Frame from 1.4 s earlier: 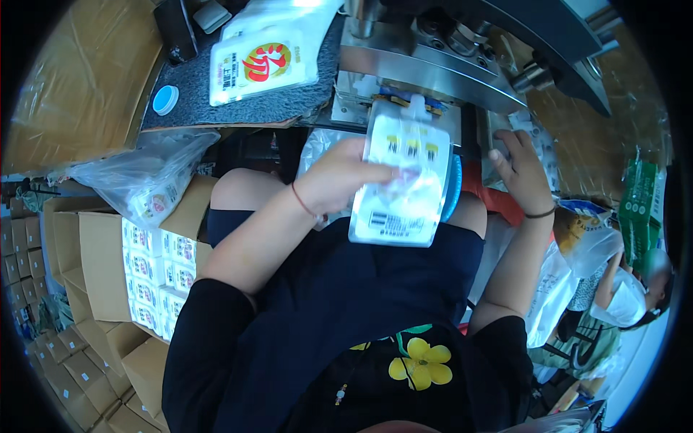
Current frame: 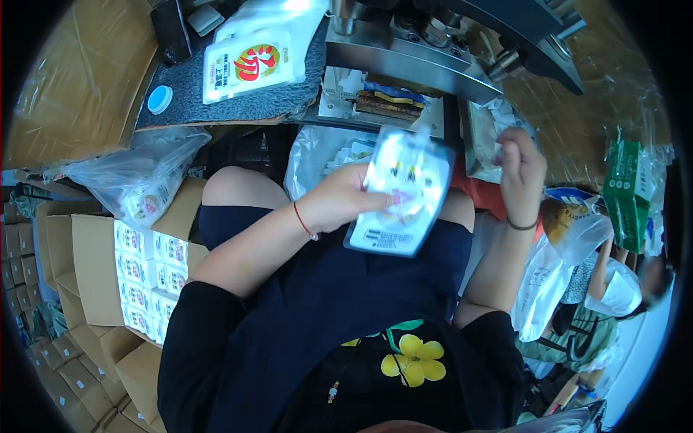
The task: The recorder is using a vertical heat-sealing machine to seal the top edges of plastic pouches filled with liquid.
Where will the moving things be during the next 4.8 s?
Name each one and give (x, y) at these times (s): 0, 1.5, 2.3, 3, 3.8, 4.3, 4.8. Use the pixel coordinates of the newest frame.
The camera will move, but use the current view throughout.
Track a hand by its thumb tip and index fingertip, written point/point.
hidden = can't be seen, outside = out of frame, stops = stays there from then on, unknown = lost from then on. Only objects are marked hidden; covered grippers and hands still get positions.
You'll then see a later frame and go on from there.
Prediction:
printed plastic pouch: (253, 65) (408, 203) (384, 158) hidden hidden hidden hidden
printed plastic pouch: hidden (256, 66) (245, 65) (395, 188) (392, 151) (392, 151) hidden
printed plastic pouch: hidden hidden hidden (254, 67) (252, 63) (376, 166) (392, 173)
white plastic spout: hidden hidden (501, 141) (410, 141) (401, 115) (395, 100) hidden
white plastic spout: hidden hidden hidden hidden (505, 162) (434, 137) (409, 109)
left hand: (398, 197)/(408, 186) (405, 194)/(406, 198) (299, 82)/(276, 52) (388, 184)/(388, 184) (290, 90)/(273, 61) (362, 173)/(361, 172) (397, 176)/(406, 164)
right hand: (497, 139)/(491, 140) (449, 159)/(445, 150) (497, 142)/(504, 134) (415, 139)/(415, 133) (504, 168)/(499, 154) (428, 144)/(430, 135) (496, 136)/(498, 116)

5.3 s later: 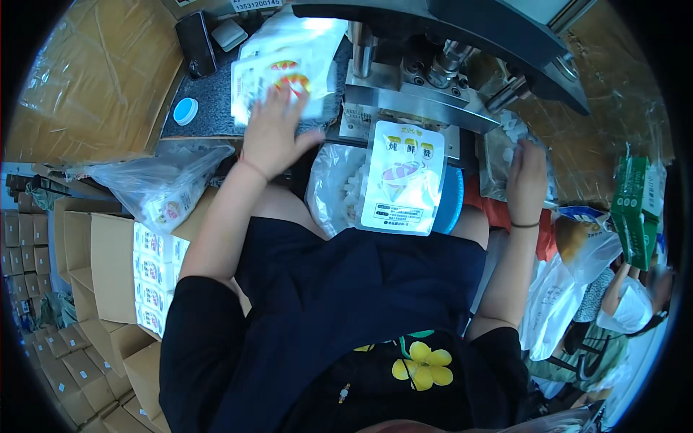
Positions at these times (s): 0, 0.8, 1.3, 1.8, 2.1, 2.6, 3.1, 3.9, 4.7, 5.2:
printed plastic pouch: (281, 92) (418, 215) (405, 179) (405, 179) hidden hidden hidden hidden hidden hidden
printed plastic pouch: hidden (274, 81) (274, 81) (351, 158) (409, 206) (404, 178) (402, 179) hidden hidden hidden
printed plastic pouch: hidden hidden hidden (275, 80) (275, 80) (275, 80) (298, 127) (409, 213) (404, 179) hidden
printed plastic pouch: hidden hidden hidden hidden hidden hidden (276, 81) (276, 81) (296, 125) (417, 207)
white plastic spout: hidden hidden (511, 159) (479, 166) (437, 164) hidden hidden hidden hidden hidden
white plastic spout: hidden hidden hidden hidden hidden hidden (515, 163) (434, 162) hidden hidden
white plastic spout: hidden hidden hidden hidden hidden hidden hidden hidden (505, 164) (445, 169)
left hand: (305, 122)/(297, 90) (415, 217)/(424, 213) (325, 102)/(307, 84) (336, 171)/(339, 167) (400, 209)/(403, 210) (404, 178)/(416, 164) (306, 144)/(311, 118) (410, 217)/(421, 205) (298, 140)/(306, 128) (405, 204)/(412, 208)
right hand: (515, 151)/(519, 143) (480, 160)/(477, 144) (511, 163)/(511, 146) (480, 169)/(487, 157) (445, 159)/(448, 156) (499, 152)/(495, 133) (504, 162)/(508, 151) (497, 161)/(503, 144) (503, 168)/(504, 155) (449, 163)/(449, 162)

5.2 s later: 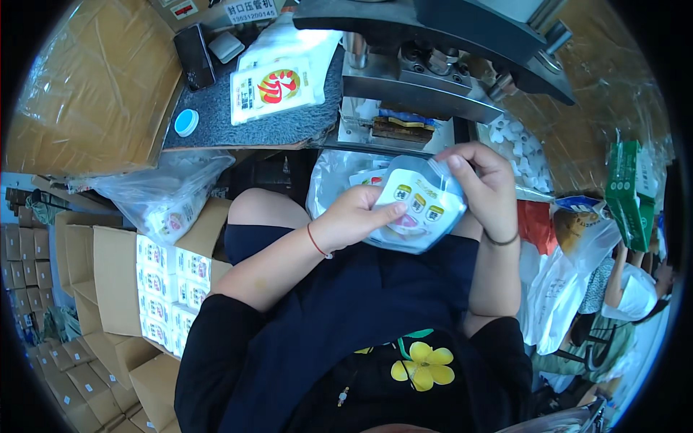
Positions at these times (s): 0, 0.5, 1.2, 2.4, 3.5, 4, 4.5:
printed plastic pouch: (417, 206) (427, 226) (404, 180) hidden hidden hidden hidden
printed plastic pouch: (276, 90) (276, 90) (276, 92) (427, 223) (403, 182) hidden hidden
printed plastic pouch: hidden hidden hidden (284, 90) (357, 173) (416, 215) (399, 181)
white plastic spout: (442, 167) (459, 178) hidden hidden hidden hidden hidden
white plastic spout: hidden hidden (516, 161) (454, 178) hidden hidden hidden
left hand: (405, 203)/(412, 207) (419, 219)/(429, 219) (302, 117)/(290, 89) (419, 214)/(429, 219) (352, 181)/(354, 176) (414, 220)/(423, 213) (335, 116)/(321, 96)
right hand: (445, 161)/(445, 160) (466, 171)/(465, 162) (517, 166)/(517, 152) (462, 171)/(458, 165) (441, 165)/(437, 161) (475, 156)/(471, 138) (495, 151)/(497, 136)

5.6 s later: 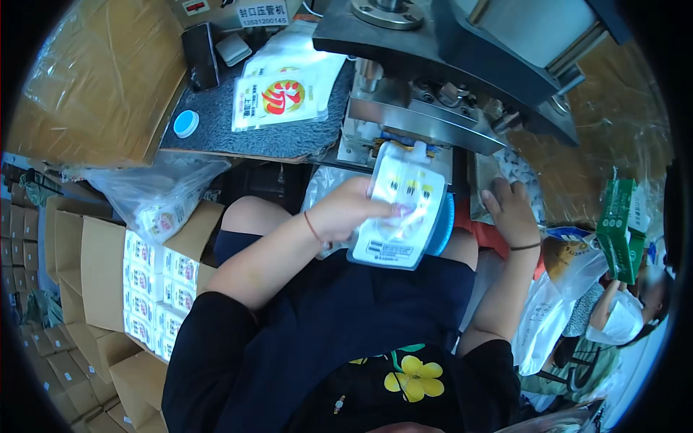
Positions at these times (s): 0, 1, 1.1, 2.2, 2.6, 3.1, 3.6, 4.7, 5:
printed plastic pouch: (280, 100) (395, 207) (398, 210) (357, 189) hidden hidden hidden hidden hidden
printed plastic pouch: hidden (281, 97) (281, 97) (295, 143) (385, 252) (428, 350) (422, 306) (400, 237) (395, 202)
white plastic spout: hidden hidden hidden (496, 177) (480, 218) (438, 294) hidden (412, 183) hidden
left hand: (400, 210)/(410, 201) (377, 216)/(375, 212) (382, 220)/(381, 218) (284, 153)/(294, 128) (350, 239)/(346, 238) (384, 295)/(392, 285) (398, 286)/(404, 278) (394, 239)/(401, 226) (388, 191)/(396, 184)
right hand: (488, 189)/(497, 178) (451, 186)/(444, 180) (448, 186)/(442, 180) (490, 181)/(501, 176) (428, 241)/(439, 230) (432, 307)/(442, 286) unknown

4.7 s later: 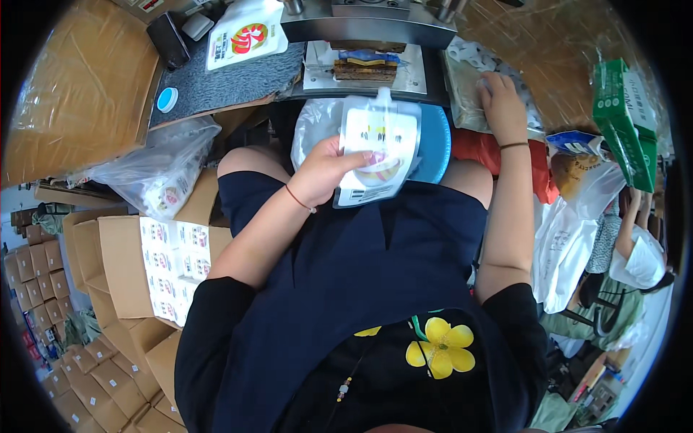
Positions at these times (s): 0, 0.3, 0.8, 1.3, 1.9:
printed plastic pouch: (377, 152) (365, 117) (365, 117) (365, 117) hidden
printed plastic pouch: (247, 40) (247, 40) (247, 40) (257, 85) (380, 162)
white plastic spout: hidden hidden (484, 90) (502, 87) (413, 114)
left hand: (373, 156)/(382, 144) (358, 109)/(369, 103) (296, 66)/(287, 61) (268, 110)/(274, 83) (376, 151)/(386, 161)
right hand: (481, 87)/(483, 77) (485, 91)/(488, 80) (488, 92)/(488, 80) (504, 93)/(505, 85) (412, 101)/(409, 100)

